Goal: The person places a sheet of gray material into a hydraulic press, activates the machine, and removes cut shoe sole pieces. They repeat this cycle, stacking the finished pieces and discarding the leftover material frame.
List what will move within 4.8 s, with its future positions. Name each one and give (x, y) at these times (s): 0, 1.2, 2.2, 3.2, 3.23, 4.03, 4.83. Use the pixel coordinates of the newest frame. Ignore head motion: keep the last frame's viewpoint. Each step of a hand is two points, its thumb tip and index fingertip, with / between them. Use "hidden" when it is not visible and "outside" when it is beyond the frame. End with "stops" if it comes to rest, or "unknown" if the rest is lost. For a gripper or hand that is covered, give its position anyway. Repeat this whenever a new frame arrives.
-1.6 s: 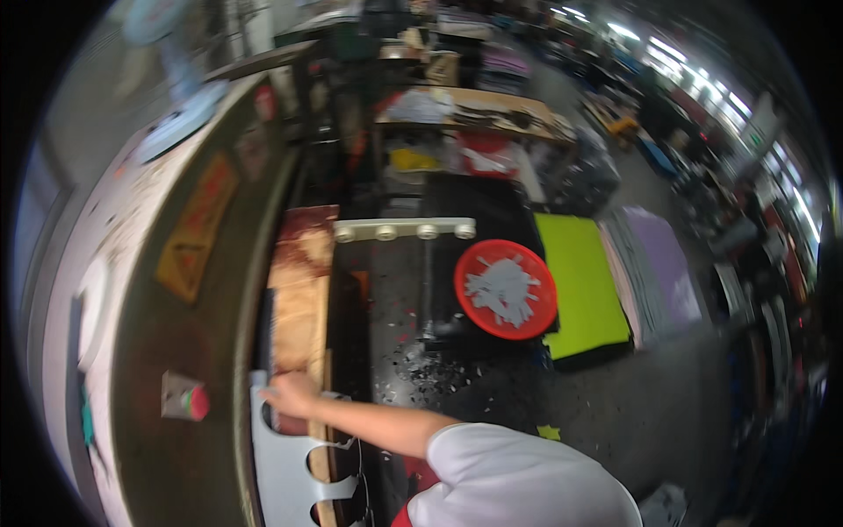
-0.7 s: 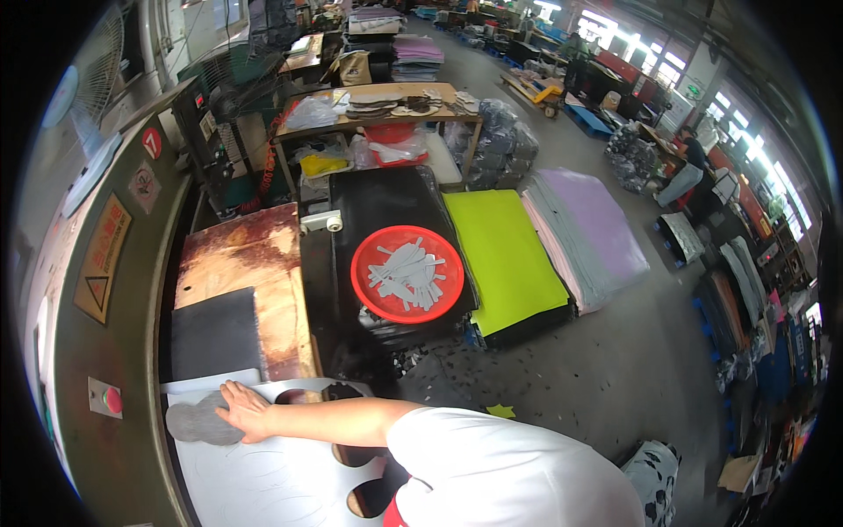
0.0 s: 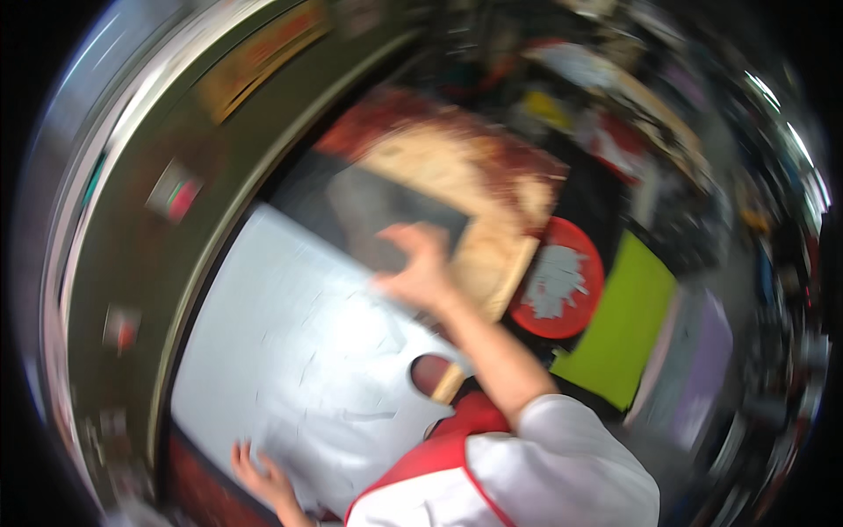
dark gray sole-shaped cutting die: (373, 221) (452, 237) stops
gray material sheet with cutouts: (303, 349) (279, 379) (297, 378) (297, 367) (298, 369) (308, 364) (313, 364)
stack of gray cut shoe pieces: hidden (327, 309) (322, 376) (309, 434) (314, 430) (201, 463) (167, 500)
left hand: (256, 454)/(245, 443) (390, 346)/(374, 314) (378, 415)/(371, 385) (346, 451)/(351, 431) (353, 451)/(358, 431) (236, 473)/(223, 464) (155, 514)/(151, 502)
right hand: (382, 279)/(388, 239) (432, 312)/(428, 287) (407, 367)/(405, 380) (347, 377)/(372, 407) (347, 374)/(372, 404) (330, 448)/(355, 453) (336, 471)/(339, 461)

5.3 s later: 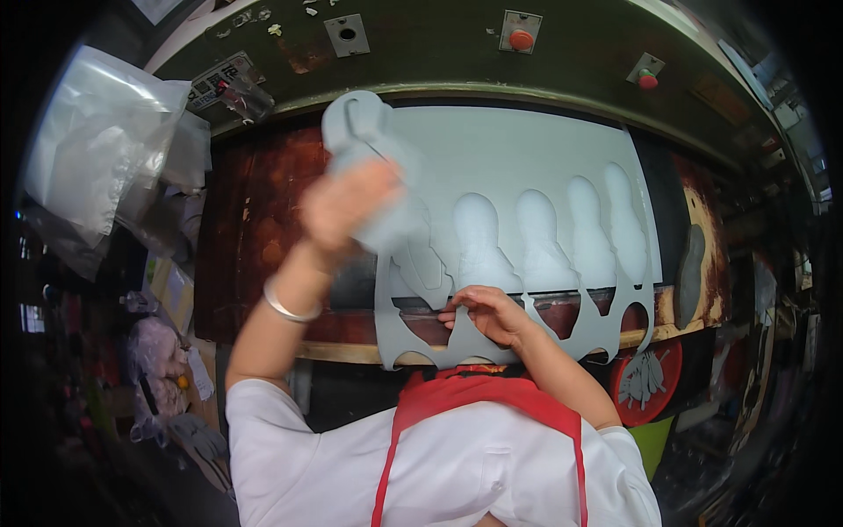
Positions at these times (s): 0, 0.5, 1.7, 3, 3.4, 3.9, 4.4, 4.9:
stack of gray cut shoe pieces: (371, 171) (414, 238) (589, 290) (606, 124) (395, 121) (223, 187) (247, 215) (268, 198)
left hand: (374, 206)/(389, 181) (415, 293)/(440, 271) (631, 293)/(627, 266) (688, 129)/(669, 135) (396, 58)/(391, 81) (144, 191)/(167, 202) (128, 267)/(174, 264) (159, 215)/(205, 226)
right hand: (467, 292)/(456, 302) (490, 277)/(478, 303) (645, 266)/(642, 272) (686, 405)/(685, 412) (686, 340)/(686, 338) (469, 231)/(465, 209) (371, 258)/(349, 225) (407, 248)/(406, 215)

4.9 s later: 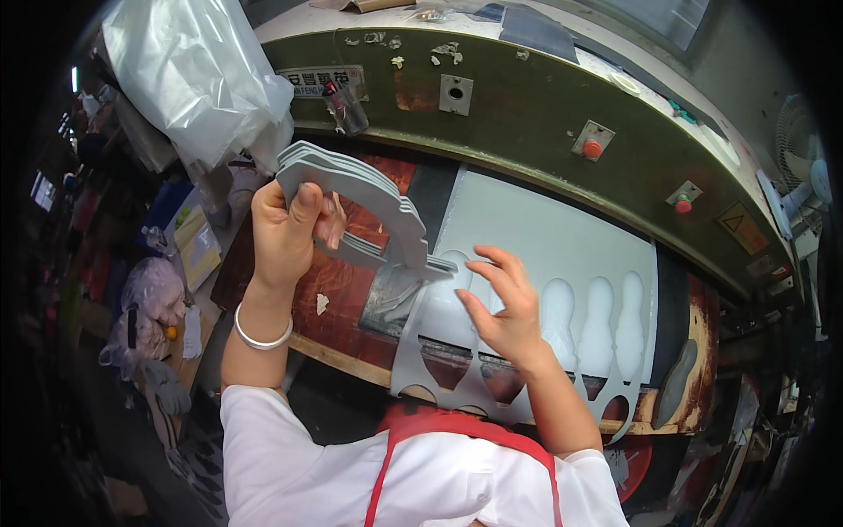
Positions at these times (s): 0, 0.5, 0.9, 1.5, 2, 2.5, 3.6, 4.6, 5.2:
dark gray sole-shaped cutting die: (674, 382) (674, 382) (674, 382) (674, 382) (676, 376) (679, 370) (486, 242) hidden (503, 232)
gray material sheet with cutouts: (533, 292) (539, 293) (541, 298) (548, 314) (591, 320) (591, 320) (557, 295) (565, 247) (552, 277)
stack of gray cut shoe pieces: (362, 211) (283, 193) (341, 240) (353, 216) stops
sliding wooden press table with cutting board: (514, 296) (514, 296) (514, 296) (514, 296) (514, 296) (514, 296) (520, 305) (502, 255) (486, 269)
left hand: (300, 186)/(323, 213) (285, 189)/(270, 189) (364, 286)/(364, 282) (398, 352)/(396, 353) (392, 288)/(368, 285) (417, 254)/(402, 251) (443, 282)/(442, 264) (463, 226)/(454, 229) (454, 297)/(440, 301)
right hand: (463, 295)/(473, 269) (622, 349)/(619, 344) (634, 363)/(632, 363) (631, 424)/(624, 430) (640, 405)/(669, 391) (650, 391)/(673, 384) (470, 302)/(505, 256) (604, 290)/(614, 273) (510, 266)/(534, 228)

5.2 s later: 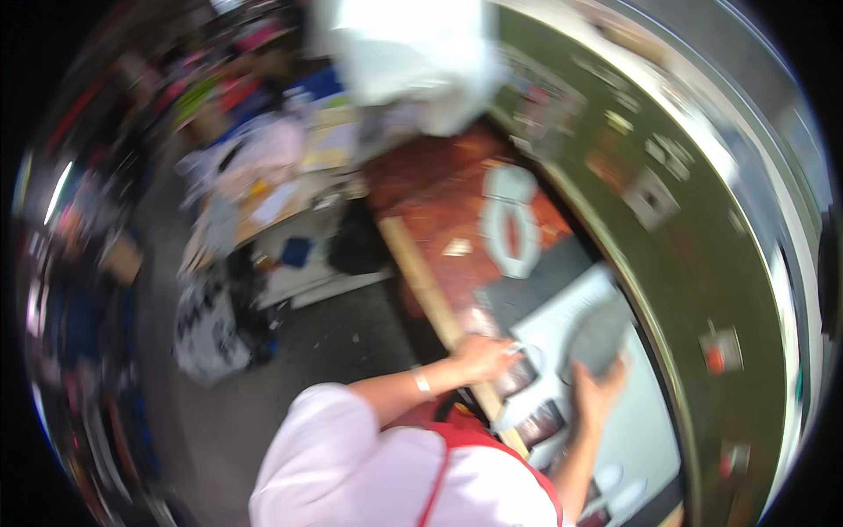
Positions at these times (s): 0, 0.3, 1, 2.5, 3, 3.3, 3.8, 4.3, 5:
dark gray sole-shaped cutting die: (597, 337) (592, 337) (627, 371) (626, 367) (641, 424) (658, 409) hidden hidden (667, 402)
gray material sheet with cutouts: (599, 402) (593, 400) (609, 401) (606, 413) (596, 419) (612, 412) (641, 378) (655, 394) (620, 420)
sliding wooden press table with cutting board: (560, 356) (590, 378) (616, 382) (633, 410) (633, 410) (644, 409) (672, 391) (660, 444) (592, 418)
left hand: (518, 358)/(506, 350) (472, 365)/(463, 362) (511, 342)/(498, 344) (485, 345)/(474, 356) (463, 362)/(455, 370) (492, 346)/(480, 354) (568, 276)/(555, 286) (559, 263)/(545, 258) (554, 296)/(557, 285)
right hand: (578, 369)/(620, 355) (546, 377)/(602, 356) (693, 423)/(713, 441) (576, 395)/(629, 382) (588, 453)/(642, 446) (624, 434)/(673, 432) (738, 415)/(749, 450) (652, 442)/(647, 450) (610, 419)/(655, 408)

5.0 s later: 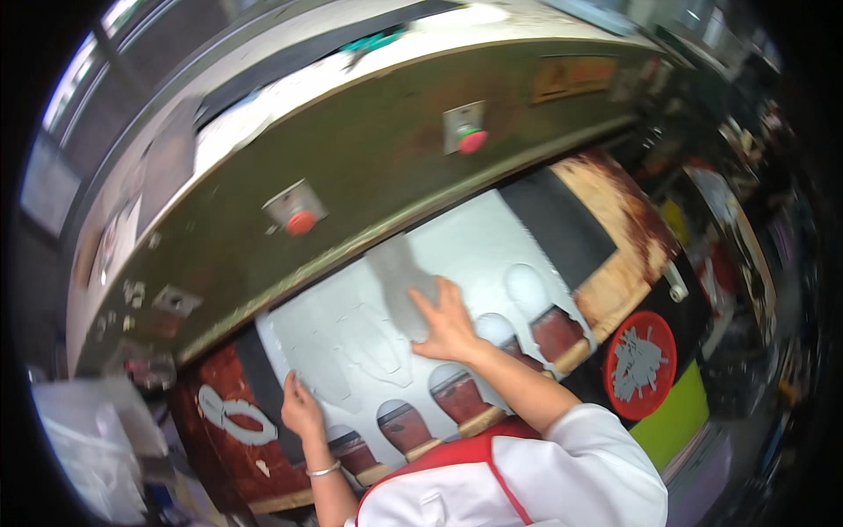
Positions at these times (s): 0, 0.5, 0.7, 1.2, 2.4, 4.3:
dark gray sole-shaped cutting die: (404, 281) (543, 259) (585, 263) (588, 277) stops
gray material sheet with cutouts: (421, 323) (405, 347) (408, 346) (419, 345) (421, 353) (420, 306)
stack of gray cut shoe pieces: hidden (426, 329) (426, 329) (421, 329) (381, 384) (408, 410)
sliding wooden press table with cutting board: (428, 329) (400, 348) stops
left hand: (299, 386)/(292, 378) (329, 440)/(312, 426) (326, 443)/(312, 426) (452, 383)/(457, 349) (398, 433)/(418, 411) (398, 460)/(399, 440)
right hand: (416, 342)/(412, 289) (541, 294)/(565, 249) (579, 297)/(604, 255) (488, 375)/(486, 375) (435, 388)/(438, 404) (419, 445)/(434, 421)

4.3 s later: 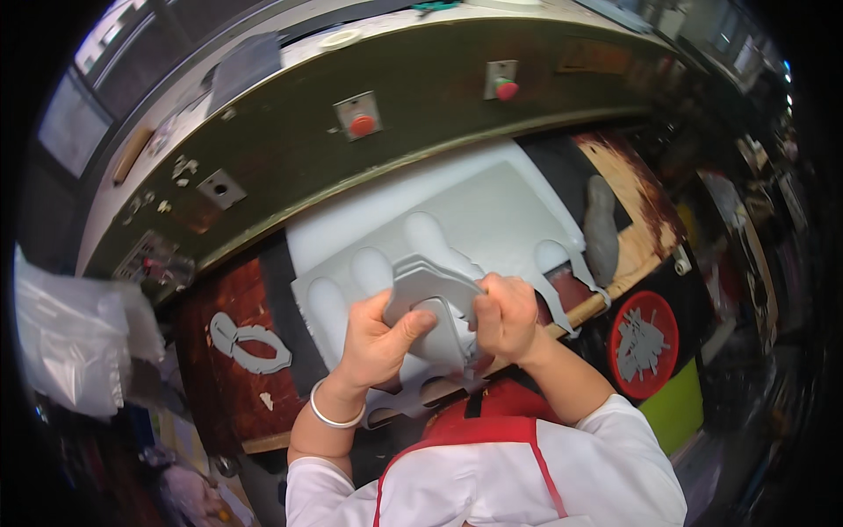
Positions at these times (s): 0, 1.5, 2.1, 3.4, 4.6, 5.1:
gray material sheet with cutouts: (441, 263) (441, 263) (442, 266) (399, 295) stops
stack of gray cut shoe pieces: (435, 310) (599, 313) (247, 376) (171, 428) (258, 330) (299, 338)
left hand: (430, 316)/(433, 302) (674, 367)/(666, 345) (173, 458)/(181, 410) (133, 484)/(140, 475) (272, 363)/(255, 352) (282, 364)/(272, 349)
right hand: (453, 303)/(466, 291) (678, 328)/(669, 331) (595, 256)/(591, 248) (209, 437)/(195, 431) (312, 345)/(320, 326) (323, 329)/(323, 320)

